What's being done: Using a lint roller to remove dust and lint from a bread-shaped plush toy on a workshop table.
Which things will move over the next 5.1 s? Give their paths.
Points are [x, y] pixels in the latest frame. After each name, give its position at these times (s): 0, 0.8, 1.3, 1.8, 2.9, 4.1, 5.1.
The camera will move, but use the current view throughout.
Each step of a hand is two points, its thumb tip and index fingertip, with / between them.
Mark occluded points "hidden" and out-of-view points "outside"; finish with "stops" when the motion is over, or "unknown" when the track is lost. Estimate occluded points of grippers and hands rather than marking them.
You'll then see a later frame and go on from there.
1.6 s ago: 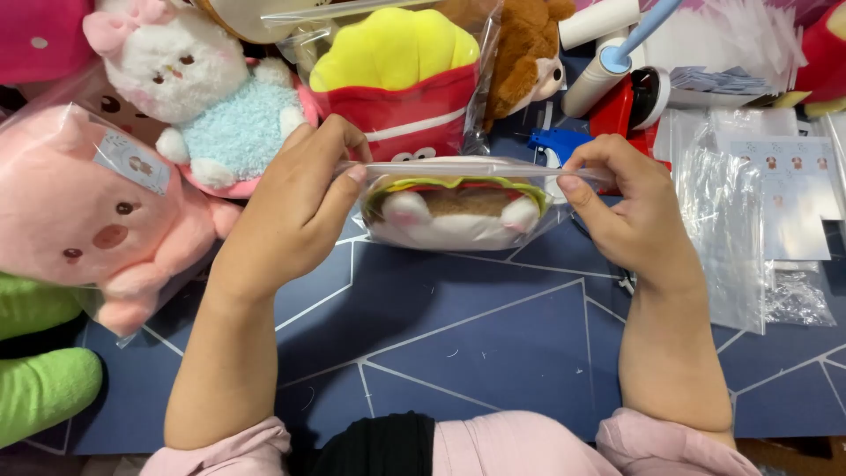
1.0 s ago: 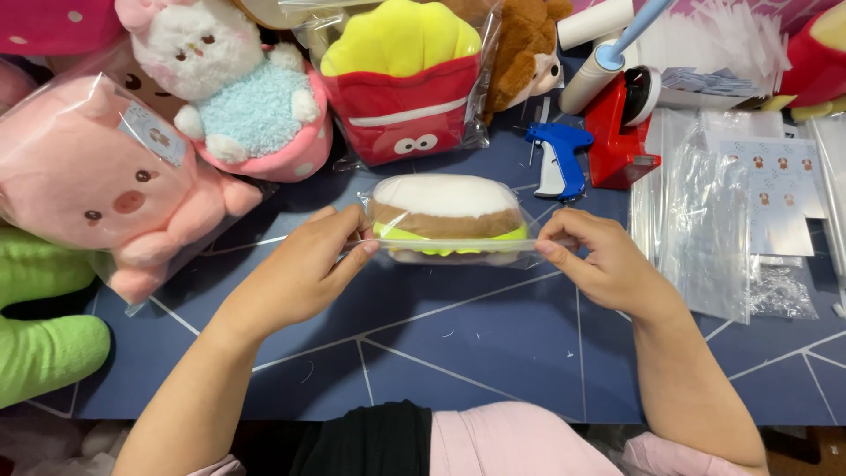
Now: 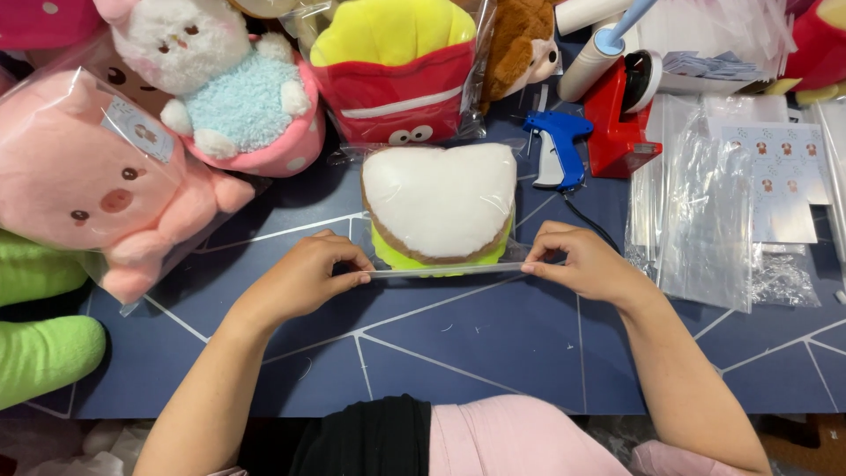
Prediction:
left hand: [368, 280]/[367, 279] [362, 286]/[364, 260] [365, 282]/[367, 240] [376, 284]/[349, 232] [377, 279]/[353, 218] [377, 281]/[357, 221] [374, 281]/[359, 226]
right hand: [525, 272]/[529, 270] [544, 266]/[541, 264] [545, 264]/[546, 256] [543, 250]/[550, 231] [657, 139]/[642, 143] [657, 148]/[655, 154] [641, 166]/[639, 167]

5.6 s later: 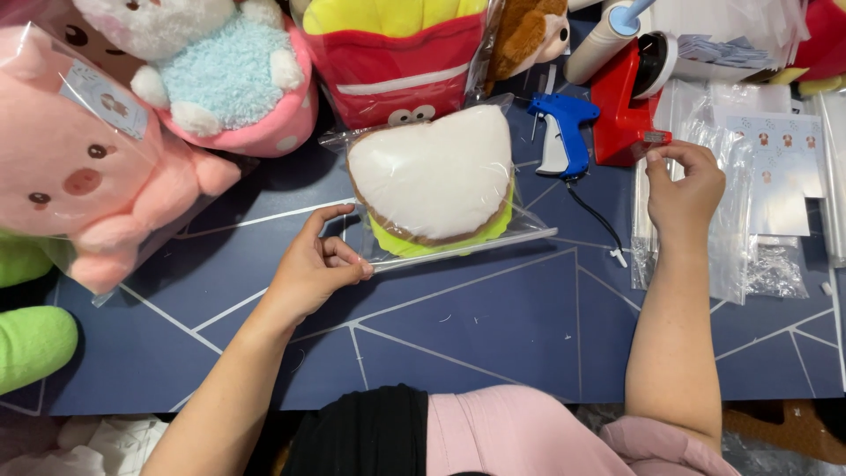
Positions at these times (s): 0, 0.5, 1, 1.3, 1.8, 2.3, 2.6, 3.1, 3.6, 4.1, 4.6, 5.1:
left hand: [369, 269]/[355, 211] [366, 275]/[352, 213] [367, 274]/[353, 213] [366, 274]/[353, 213] [366, 274]/[353, 213] [367, 274]/[353, 214] [383, 281]/[370, 227] stops
right hand: [655, 155]/[652, 154] [553, 241]/[552, 233] [521, 240]/[520, 237] [518, 237]/[519, 231] [524, 223]/[544, 218] [528, 214]/[547, 210] [676, 155]/[679, 150] [664, 124]/[656, 131] [664, 125]/[660, 138] [658, 149]/[658, 161] [648, 151]/[647, 163] [674, 173]/[673, 181]

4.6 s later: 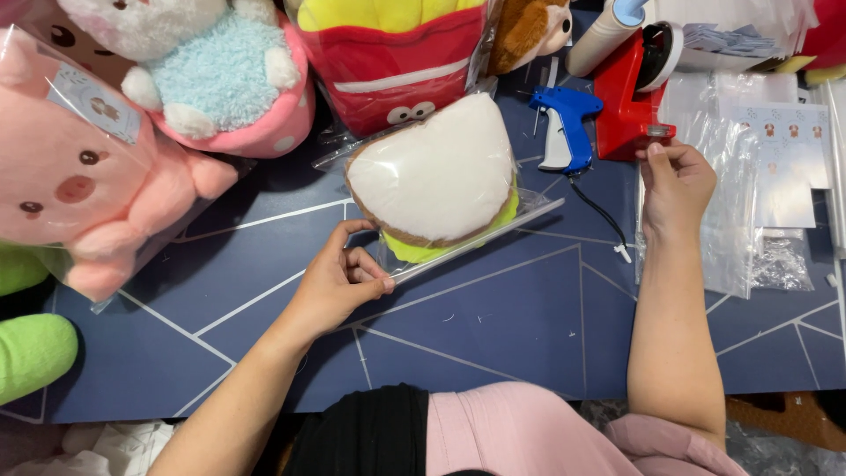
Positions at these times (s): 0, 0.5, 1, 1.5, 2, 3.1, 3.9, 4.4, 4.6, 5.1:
bagged sandwich bear plush: [432, 176] [433, 175] [438, 176] [439, 176] [440, 176] [438, 173] [452, 191] [439, 161] [433, 155] [466, 110]
left hand: [392, 283]/[377, 231] [387, 285]/[376, 230] [388, 288]/[376, 232] [391, 290]/[378, 234] [390, 291]/[379, 235] [389, 290]/[376, 231] [376, 201]/[375, 170] [326, 160]/[334, 169] [345, 165]/[329, 139] [397, 193]/[369, 103]
right hand: [652, 144]/[652, 156] [681, 167]/[680, 175] [425, 275]/[422, 273] [428, 270]/[426, 272] [425, 267]/[425, 270] [438, 266]/[450, 272] [533, 198]/[549, 183] [482, 189]/[517, 133] [479, 181]/[512, 136] [519, 162]/[566, 112]

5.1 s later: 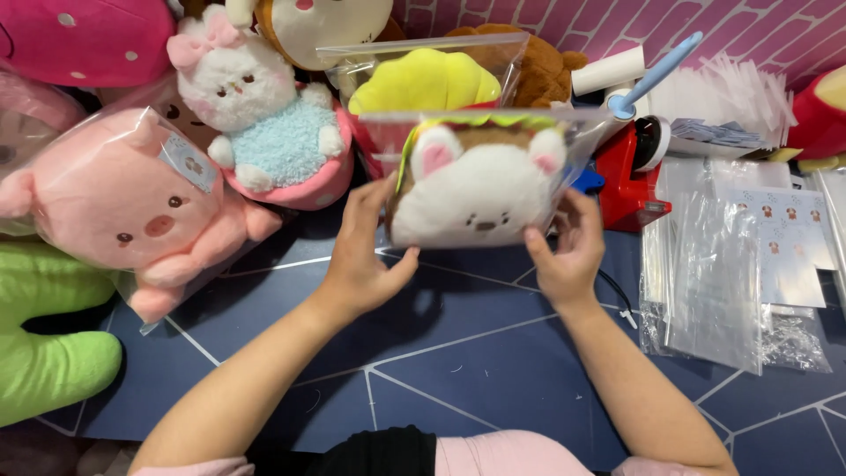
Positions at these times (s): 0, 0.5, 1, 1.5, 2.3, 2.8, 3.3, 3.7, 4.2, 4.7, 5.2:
bagged sandwich bear plush: [478, 182] outside outside outside stops
bread slice plush toy: [321, 26] [321, 26] [321, 26] [321, 26] [321, 26] outside [395, 122] [473, 255] [460, 205] [449, 219] [466, 235]
lint roller with blue handle: [621, 106] [621, 106] [621, 106] [621, 106] [621, 106] [621, 106] [621, 106] [621, 106] [621, 106] [631, 102] [736, 184]
left hand: [413, 248]/[396, 174] outside outside [419, 268]/[416, 238] [394, 239]/[399, 232] outside unknown
right hand: [522, 228]/[565, 188] [542, 11]/outside [565, 19]/outside [504, 245]/[496, 225] [495, 250]/[478, 250] [492, 83]/[457, 90] [613, 198]/[596, 202] [695, 104]/[775, 48] [651, 56]/outside [677, 68]/[694, 61] [680, 263]/[728, 233]

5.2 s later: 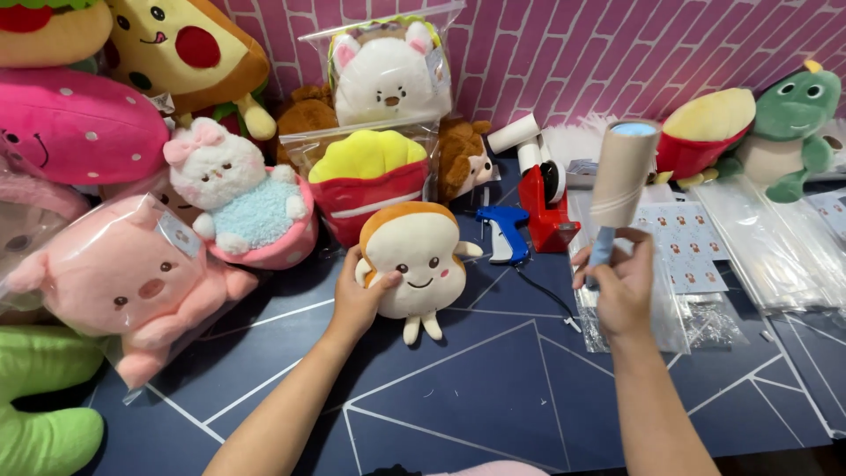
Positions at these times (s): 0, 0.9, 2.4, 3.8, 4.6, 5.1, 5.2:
bread slice plush toy: [414, 262] [415, 273] [416, 277] [393, 270] [397, 266] [406, 272] [413, 275]
lint roller with blue handle: [616, 198] [488, 229] [413, 354] [461, 299] [443, 324] [426, 352] [430, 363]
left hand: [401, 274]/[376, 245] [360, 257]/[373, 242] [356, 250]/[377, 235] [351, 239]/[382, 244] [349, 237]/[373, 246] [350, 248]/[368, 241] [353, 252]/[371, 240]
right hand: [588, 262]/[612, 231] [508, 274]/[507, 257] [453, 359]/[445, 343] [482, 321]/[489, 333] [472, 332]/[484, 340] [463, 346]/[479, 351] [467, 351]/[478, 351]

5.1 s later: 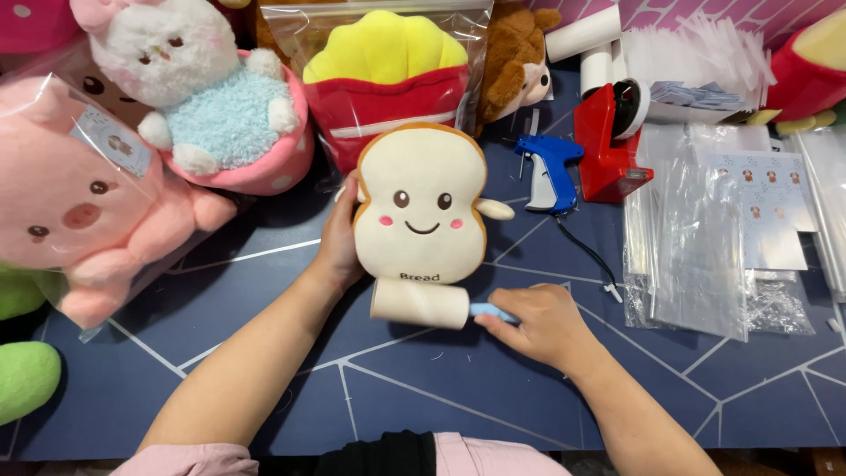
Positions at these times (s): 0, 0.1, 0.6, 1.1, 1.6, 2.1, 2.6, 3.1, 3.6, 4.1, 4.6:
bread slice plush toy: [420, 209] [429, 213] [435, 211] [443, 222] [446, 220] [431, 218] [428, 211] stops
lint roller with blue handle: [436, 307] [440, 321] [414, 299] [481, 230] [522, 197] [506, 215] [491, 237] [479, 251] [472, 273] [440, 308] [425, 321]
left hand: [352, 176]/[376, 167] [356, 181]/[379, 166] [364, 184]/[388, 167] [418, 249]/[415, 193] [417, 255]/[405, 161] [371, 184]/[397, 168] [366, 175]/[395, 162] [364, 174]/[395, 166] [361, 169]/[398, 184] [358, 173]/[390, 177] [362, 178]/[378, 158]
right hand: [483, 312]/[500, 316] [487, 319]/[499, 317] [477, 314]/[465, 299] [516, 283]/[518, 264] [529, 266]/[543, 241] [550, 255]/[539, 281] [522, 276]/[520, 275] [509, 285]/[507, 273] [503, 291]/[498, 281] [483, 312]/[478, 300] [478, 317]/[468, 304]

